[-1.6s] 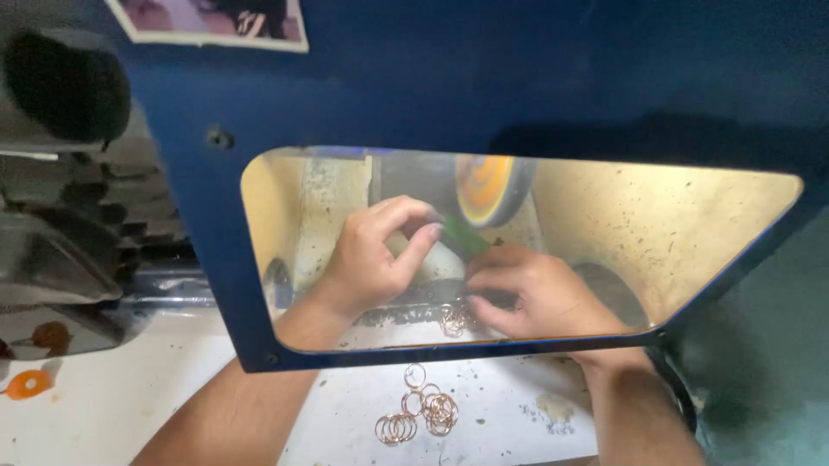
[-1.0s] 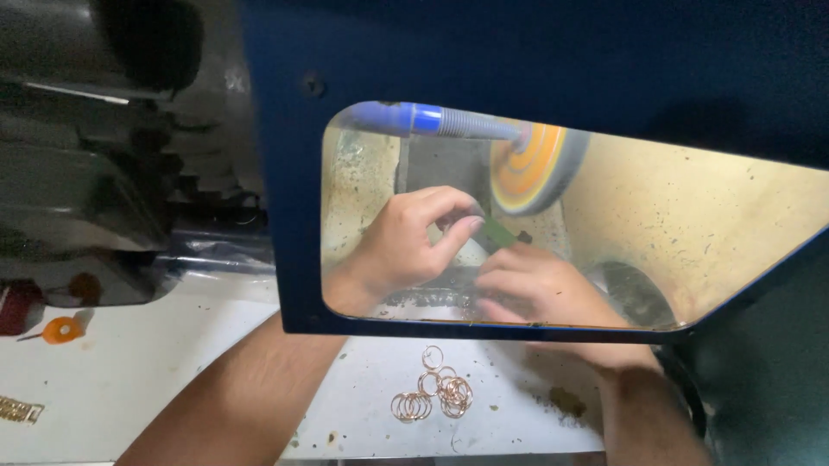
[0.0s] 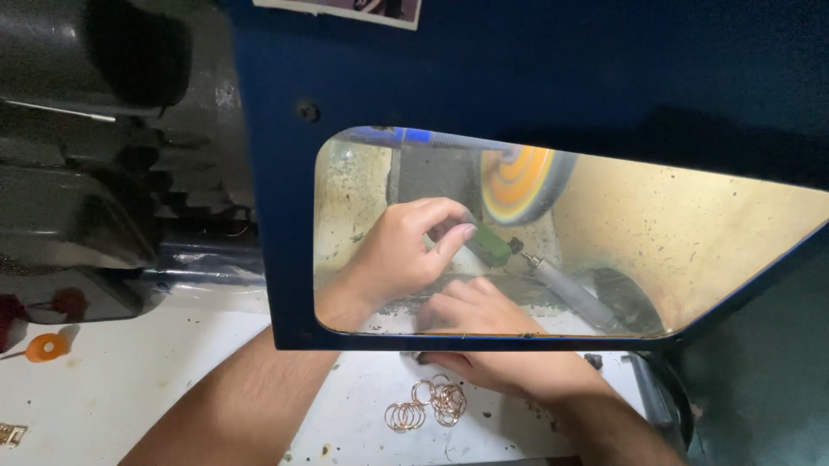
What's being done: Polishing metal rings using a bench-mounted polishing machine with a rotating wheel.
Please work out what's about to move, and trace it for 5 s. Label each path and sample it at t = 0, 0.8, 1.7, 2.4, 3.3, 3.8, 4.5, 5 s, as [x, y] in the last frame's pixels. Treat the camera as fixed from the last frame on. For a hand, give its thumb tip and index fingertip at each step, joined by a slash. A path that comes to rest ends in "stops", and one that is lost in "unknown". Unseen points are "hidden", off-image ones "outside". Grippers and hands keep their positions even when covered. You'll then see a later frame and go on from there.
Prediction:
copper-coloured metal ring: [422, 359] hidden [476, 245] [479, 240] [489, 238] [489, 226] stops
left hand: [469, 232]/[468, 227] [468, 225]/[469, 223] [469, 237]/[476, 233] [471, 236]/[475, 233] [489, 255]/[487, 252] [485, 235]/[478, 248] [487, 233]/[485, 242] [490, 236]/[486, 245]
right hand: [421, 350]/[431, 341] [454, 299]/[440, 292] [478, 259]/[489, 245] [485, 255]/[480, 245] [493, 238]/[478, 242] [489, 232]/[476, 241] [489, 231]/[478, 248] [498, 228]/[479, 238]

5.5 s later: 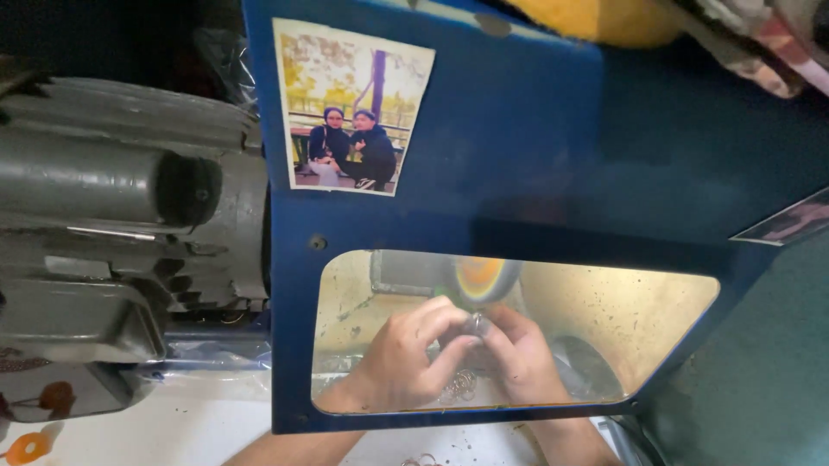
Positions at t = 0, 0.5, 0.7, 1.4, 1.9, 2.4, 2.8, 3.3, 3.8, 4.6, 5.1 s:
copper-coloured metal ring: [477, 322] [467, 300] [478, 318] [457, 313] [452, 311] [451, 309] [461, 310] [463, 301] [465, 305] [468, 305] [478, 325]
green polishing compound bar: [448, 294] [448, 294] [448, 294] [472, 323] [474, 314] [466, 334] hidden hidden hidden hidden hidden
left hand: [471, 338]/[472, 332] [464, 312]/[457, 321] [474, 331]/[470, 327] [460, 328]/[452, 330] [456, 325]/[445, 329] [450, 323]/[441, 327] [455, 320]/[456, 329] [458, 311]/[461, 318] [460, 314]/[458, 325] [465, 316]/[461, 327] [473, 338]/[469, 335]
right hand: [477, 321]/[468, 328] [470, 306]/[456, 312] [475, 318]/[458, 325] [460, 328]/[452, 302] [463, 322]/[463, 296] [442, 341]/[445, 324] [467, 324]/[449, 320] [469, 309]/[455, 320] [470, 314]/[460, 325] [471, 315]/[458, 320] [476, 330]/[460, 337]

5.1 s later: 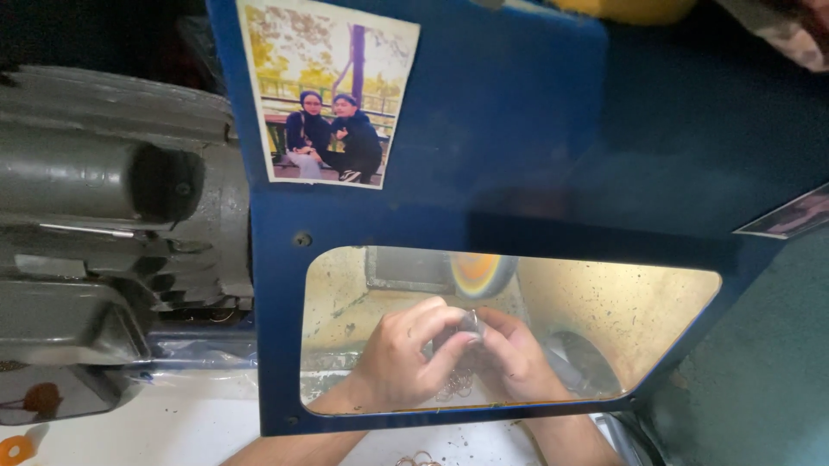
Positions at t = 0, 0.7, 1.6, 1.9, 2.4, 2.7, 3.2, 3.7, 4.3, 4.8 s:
copper-coloured metal ring: [474, 320] [459, 300] [454, 294] [459, 306] [456, 308] [457, 299] [458, 305] [460, 309] [457, 304] [455, 301]
left hand: [469, 333]/[465, 330] [455, 303]/[463, 310] [459, 300]/[454, 316] [457, 309]/[453, 315] [451, 320]/[445, 315] [457, 300]/[459, 303] [454, 308]/[453, 314] [452, 320]/[445, 313] [449, 308]/[445, 310] [450, 307]/[451, 315]
right hand: [472, 324]/[456, 332] [475, 305]/[460, 308] [463, 300]/[453, 297] [466, 308]/[455, 291] [467, 311]/[461, 309] [464, 302]/[449, 295] [464, 306]/[454, 296] stops

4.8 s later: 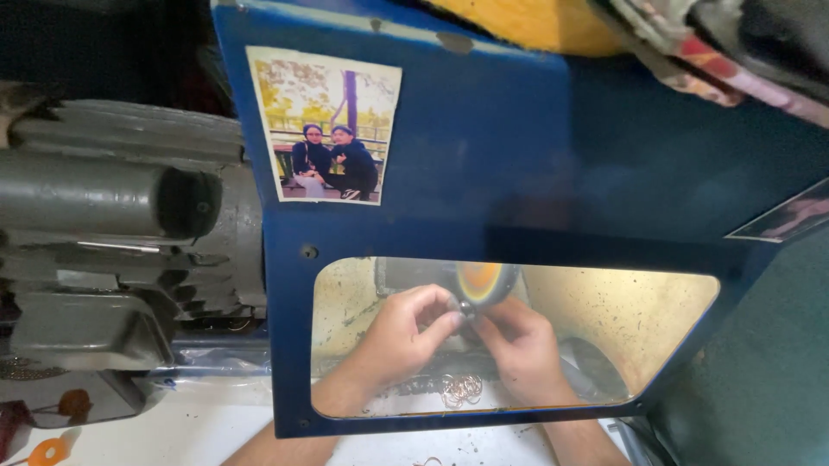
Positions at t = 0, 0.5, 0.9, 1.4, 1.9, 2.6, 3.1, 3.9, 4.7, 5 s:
copper-coloured metal ring: [465, 308] [459, 298] [467, 303] [466, 305] [473, 320] [461, 327] [466, 321] [464, 302] [469, 309] [473, 308]
left hand: [460, 314]/[461, 322] [463, 308]/[468, 315] [469, 316]/[468, 324] [465, 317]/[467, 322] [472, 335]/[467, 340] [462, 333]/[462, 338] [459, 320]/[459, 331] [460, 304]/[472, 316] [461, 313]/[467, 319] [467, 309]/[477, 315]
right hand: [474, 317]/[467, 303] [472, 308]/[465, 301] [478, 314]/[470, 312] [477, 317]/[472, 309] [483, 330]/[472, 319] [468, 338]/[469, 327] [474, 323]/[472, 302] [475, 307]/[460, 315] [470, 316]/[462, 307] [478, 307]/[467, 317]

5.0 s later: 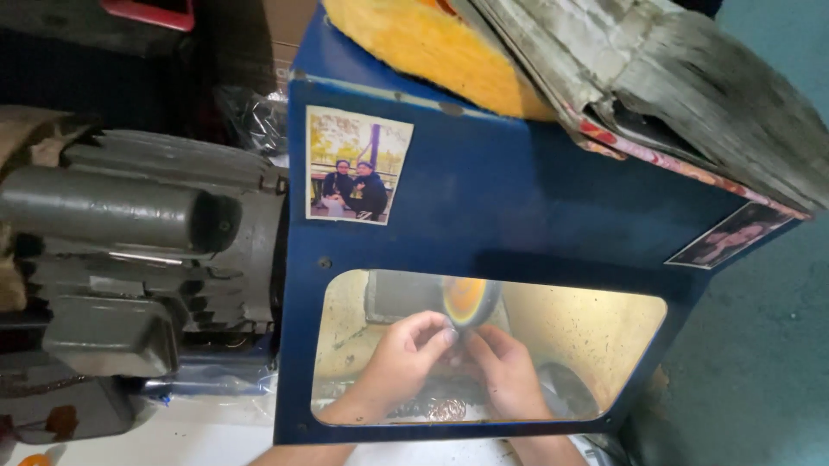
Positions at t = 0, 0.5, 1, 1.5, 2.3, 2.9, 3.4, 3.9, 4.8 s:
left hand: [453, 331]/[462, 337] [452, 340]/[455, 350] [446, 335]/[446, 340] [451, 331]/[456, 332] [448, 331]/[451, 332] [449, 329]/[454, 331] [452, 331]/[455, 338] [449, 344]/[439, 348] [445, 337]/[439, 342]
right hand: [463, 331]/[452, 341] [462, 341]/[458, 333] [454, 336]/[451, 320] [460, 330]/[451, 329] stops

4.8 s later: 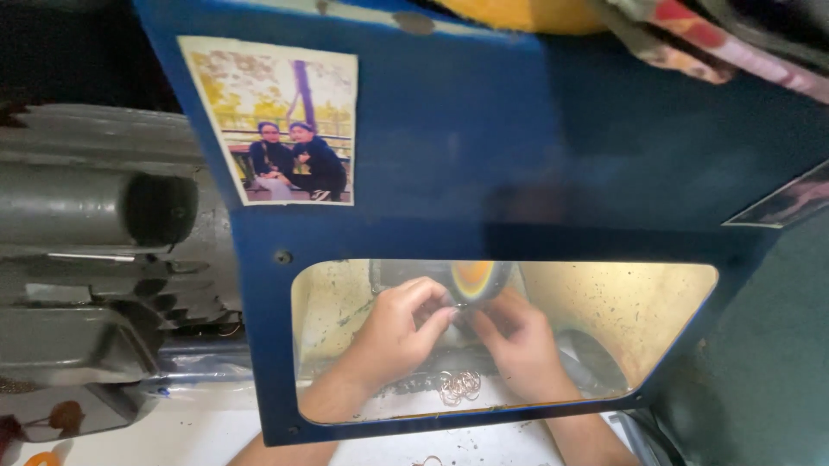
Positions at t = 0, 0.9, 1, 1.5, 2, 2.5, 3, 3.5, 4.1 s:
copper-coloured metal ring: [461, 308] [461, 302] [463, 300] [461, 311] [457, 296] [466, 309] [468, 319] [470, 320] [464, 367]
left hand: [452, 310]/[445, 316] [453, 304]/[453, 312] [453, 299]/[456, 306] [449, 316]/[447, 312] [452, 301]/[460, 303] [455, 310]/[459, 314] [458, 317]/[455, 315] [451, 324]/[449, 323] [435, 292]/[434, 317]
right hand: [467, 311]/[460, 297] [468, 308]/[457, 300] [471, 303]/[460, 299] [463, 320]/[462, 312] [467, 304]/[460, 300] [469, 317]/[467, 302] [473, 326]/[471, 316] [478, 321]/[473, 312] [470, 364]/[457, 359]

